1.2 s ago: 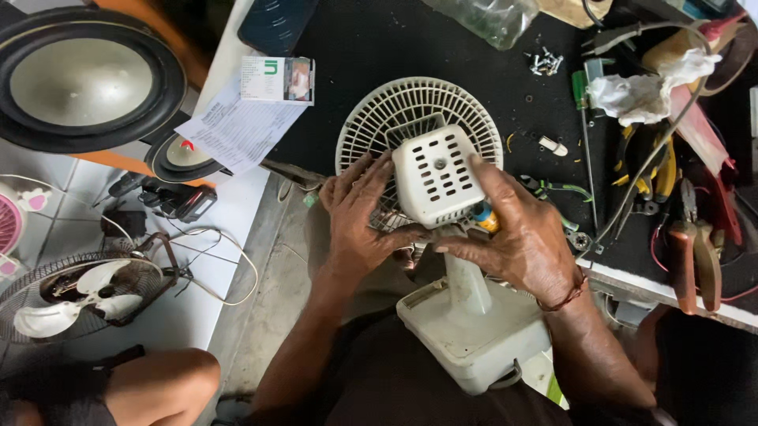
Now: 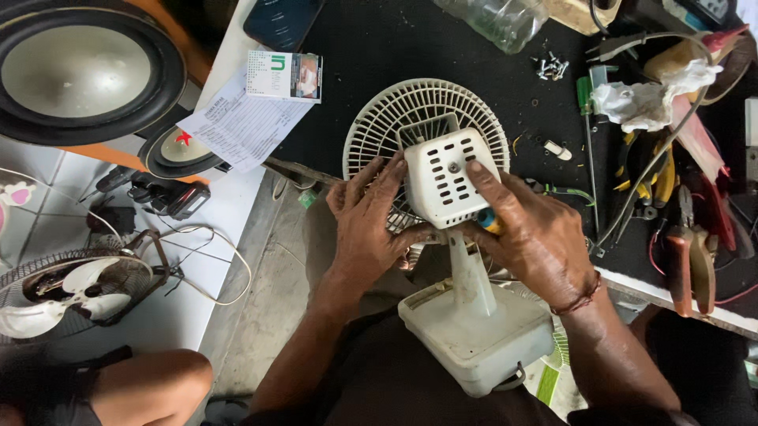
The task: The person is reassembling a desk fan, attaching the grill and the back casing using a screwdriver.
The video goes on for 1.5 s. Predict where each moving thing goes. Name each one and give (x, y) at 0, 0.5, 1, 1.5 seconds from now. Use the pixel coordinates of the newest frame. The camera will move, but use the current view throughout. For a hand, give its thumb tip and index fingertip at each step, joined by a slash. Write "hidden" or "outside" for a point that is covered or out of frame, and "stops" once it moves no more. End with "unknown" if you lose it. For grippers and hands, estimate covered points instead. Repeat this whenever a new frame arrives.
screwdriver with blue and yellow handle: (489, 220) (496, 218) (490, 220) (546, 204)
left hand: (434, 228)/(402, 164) (435, 229)/(401, 157) (458, 244)/(419, 130) (458, 228)/(424, 139)
right hand: (464, 230)/(475, 164) (475, 226)/(479, 165) (474, 228)/(470, 171) (505, 222)/(552, 139)

